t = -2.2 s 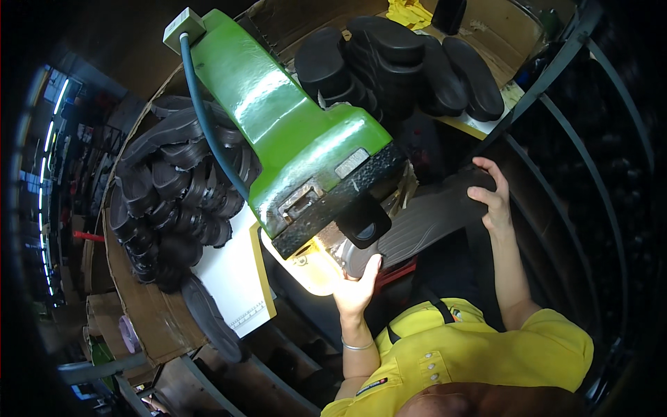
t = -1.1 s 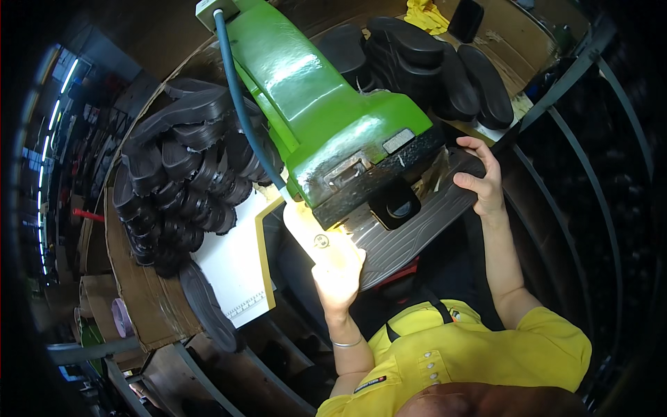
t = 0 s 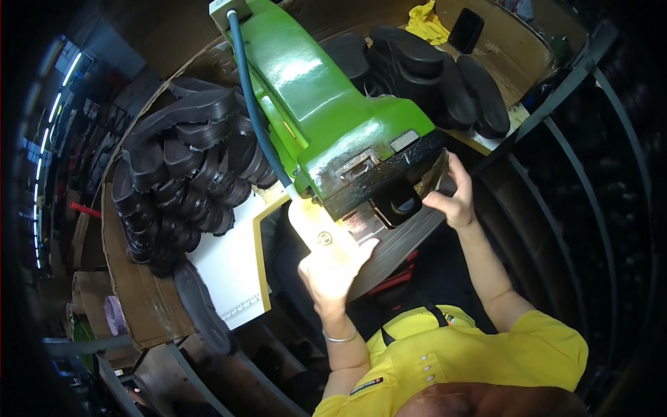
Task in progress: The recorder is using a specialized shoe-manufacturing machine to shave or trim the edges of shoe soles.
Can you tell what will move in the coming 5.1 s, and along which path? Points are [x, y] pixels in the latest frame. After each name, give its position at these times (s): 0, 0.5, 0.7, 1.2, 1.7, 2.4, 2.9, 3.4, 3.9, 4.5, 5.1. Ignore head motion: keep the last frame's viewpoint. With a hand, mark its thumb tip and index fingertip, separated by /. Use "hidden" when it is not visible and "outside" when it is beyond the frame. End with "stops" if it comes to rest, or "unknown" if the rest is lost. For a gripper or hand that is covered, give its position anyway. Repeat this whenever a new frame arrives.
dark brown shoe sole: [394, 246] [389, 249] [386, 250] [370, 263] [384, 253] [473, 97] [489, 86] stops
dark brown shoe sole: [201, 305] [201, 305] [201, 305] [201, 305] [201, 305] [201, 305] [225, 279] [222, 277] [314, 284] [413, 256] [416, 256]
dark brown shoe sole: [406, 46] [406, 46] [406, 46] [406, 46] [406, 46] [406, 46] [406, 46] [394, 32] [413, 48] stops
left hand: [372, 246]/[348, 239] [378, 250]/[353, 235] [375, 248]/[344, 234] [349, 275]/[338, 278] [384, 277]/[365, 274] [257, 285]/[235, 283] [257, 287]/[233, 283] [258, 292]/[232, 287] [307, 330]/[279, 315] [416, 241]/[405, 228] [404, 234]/[394, 221]
right hand: [423, 197]/[428, 152] [409, 215]/[425, 172] [404, 213]/[419, 171] [362, 256]/[400, 189] [379, 263]/[410, 201] [518, 124]/[516, 126] [504, 129]/[510, 135] [388, 47]/[409, 37] [410, 198]/[420, 153] [416, 287]/[407, 265] [404, 294]/[397, 276]

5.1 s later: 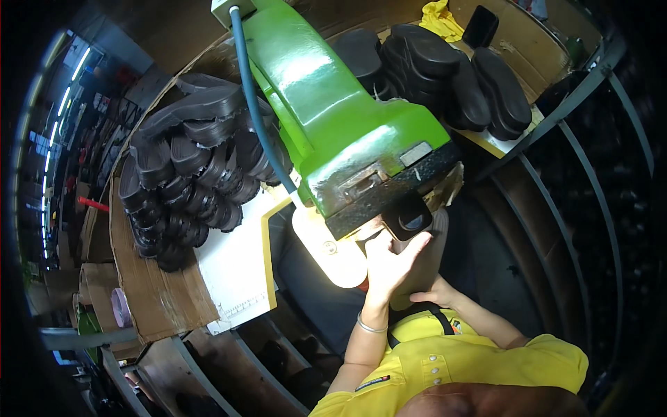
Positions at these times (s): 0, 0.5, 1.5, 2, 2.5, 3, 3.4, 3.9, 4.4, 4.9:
dark brown shoe sole: [424, 261] [418, 265] [435, 238] [451, 217] [452, 215] [408, 246] [386, 251] [406, 244] [384, 258] [401, 254]
left hand: [413, 237]/[403, 222] [409, 242]/[402, 232] [393, 250]/[378, 242] [396, 247]/[381, 234] [397, 243]/[383, 234] [352, 277]/[337, 250] [347, 288]/[328, 265] [369, 258]/[346, 238] [354, 283]/[333, 271] [381, 251]/[356, 247]
right hand: [411, 296]/[404, 277] [406, 299]/[401, 276] [477, 225]/[483, 208] [494, 184]/[497, 164] [493, 168]/[497, 152] [465, 200]/[470, 178] [445, 210]/[455, 187] [466, 196]/[475, 176] [421, 217]/[432, 197] [428, 211]/[440, 191]

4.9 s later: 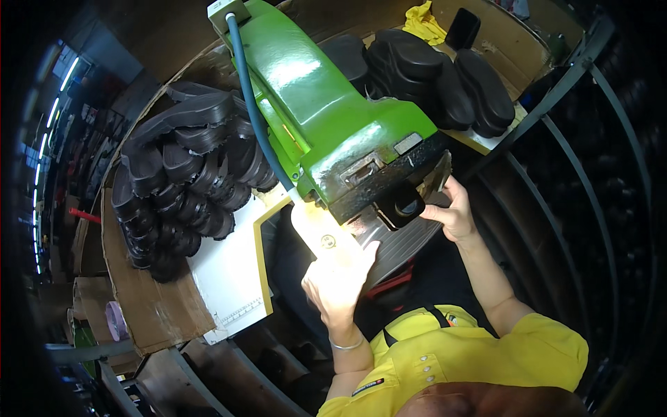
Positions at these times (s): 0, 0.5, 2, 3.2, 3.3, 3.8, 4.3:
dark brown shoe sole: [396, 247] [377, 257] [416, 261] [438, 218] [431, 224] [422, 227] [424, 218]
left hand: [374, 250]/[350, 247] [351, 266]/[332, 266] [380, 249]/[369, 237] [373, 244]/[352, 228] [372, 256]/[354, 237] [364, 266]/[348, 244] [364, 259]/[349, 245]
right hand: [419, 209]/[429, 188] [396, 229]/[411, 209] [449, 277]/[447, 259] [470, 162]/[468, 139] [464, 165]/[463, 141] [460, 181]/[462, 150] [453, 212]/[464, 176]

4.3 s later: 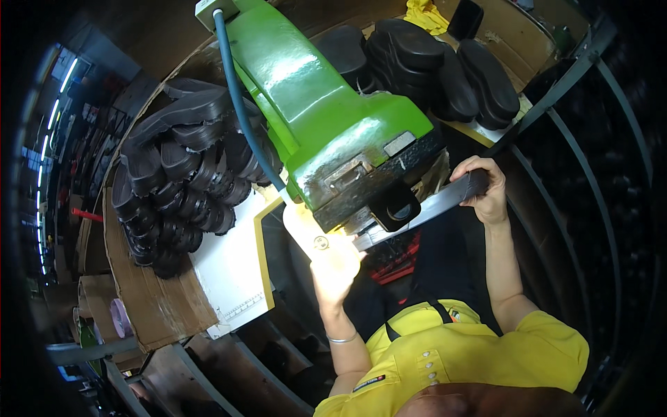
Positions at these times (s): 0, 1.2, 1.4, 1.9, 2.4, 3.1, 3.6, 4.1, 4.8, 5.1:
dark brown shoe sole: [425, 213] [426, 212] [425, 206] [382, 243] [385, 250] [371, 249] [372, 248] [376, 265] [359, 266] [359, 268]
left hand: [365, 254]/[349, 239] [383, 240]/[362, 239] [381, 230]/[362, 226] [354, 262]/[331, 259] [383, 238]/[348, 232] [366, 267]/[343, 260] [377, 242]/[360, 232] [373, 256]/[355, 253] [367, 246]/[333, 241] [357, 257]/[331, 254]
right hand: [456, 207]/[467, 170] [457, 183]/[463, 144] [454, 165]/[457, 129] [412, 203]/[414, 168] [419, 196]/[423, 168] [383, 238]/[391, 203] [392, 230]/[393, 204] [374, 249]/[378, 220] [404, 221]/[405, 212] [388, 237]/[395, 220]

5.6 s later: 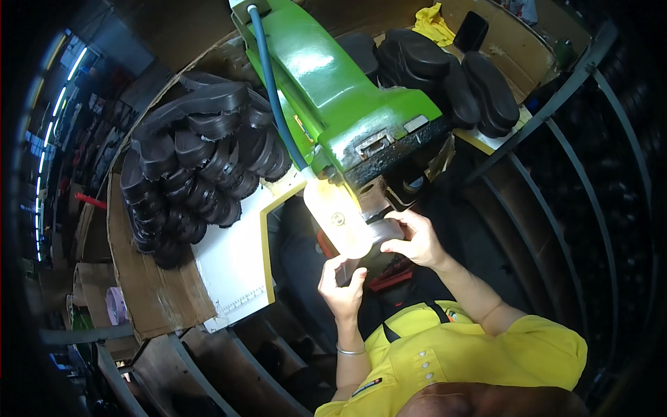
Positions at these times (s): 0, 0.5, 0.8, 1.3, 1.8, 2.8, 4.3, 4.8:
dark brown shoe sole: [370, 255] [407, 248] [448, 243] [522, 63] [470, 82] [465, 85] stops
dark brown shoe sole: [191, 103] [191, 103] [191, 103] [191, 103] [191, 103] [320, 296] [446, 205] [452, 192]
left hand: [360, 262]/[347, 256] [369, 247]/[372, 245] [400, 248]/[398, 247] [383, 231]/[381, 225] [322, 214]/[321, 212] [289, 341]/[280, 336] [389, 242]/[372, 229] [400, 240]/[381, 225]
right hand: [380, 248]/[383, 224] [401, 256]/[401, 231] [433, 252]/[435, 228] [489, 98]/[507, 94] [486, 106]/[486, 109] [393, 223]/[366, 245] [480, 169]/[480, 157] [482, 147]/[486, 134]

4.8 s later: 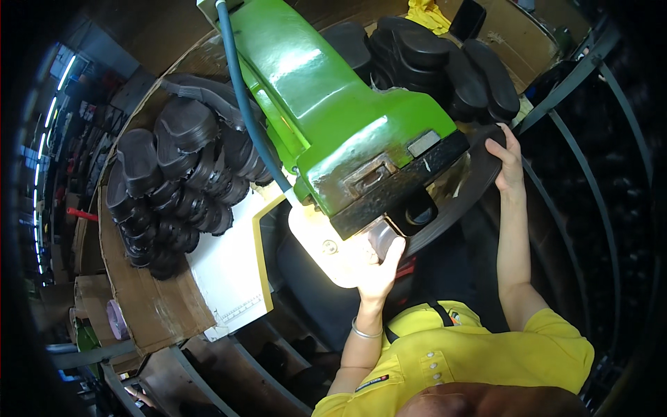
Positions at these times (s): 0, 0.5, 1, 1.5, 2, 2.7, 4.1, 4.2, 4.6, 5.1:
dark brown shoe sole: [456, 200] [452, 200] [440, 208] [443, 206] [403, 243] [385, 246] [380, 265] [389, 261] [384, 272] [417, 256]
left hand: [400, 244]/[379, 229] [382, 245]/[359, 230] [369, 251]/[343, 233] [374, 244]/[346, 223] [332, 275]/[312, 249] [373, 275]/[340, 258] [371, 259]/[360, 257] [379, 242]/[366, 237] [364, 250]/[357, 248] [391, 233]/[381, 227]
right hand: [485, 142]/[488, 128] [486, 139]/[489, 122] [462, 138]/[466, 121] [466, 130]/[469, 117] [444, 182]/[452, 164] [417, 211]/[424, 191] [371, 240]/[385, 206] [386, 229]/[394, 205] [374, 237]/[382, 215] [427, 290]/[420, 270]

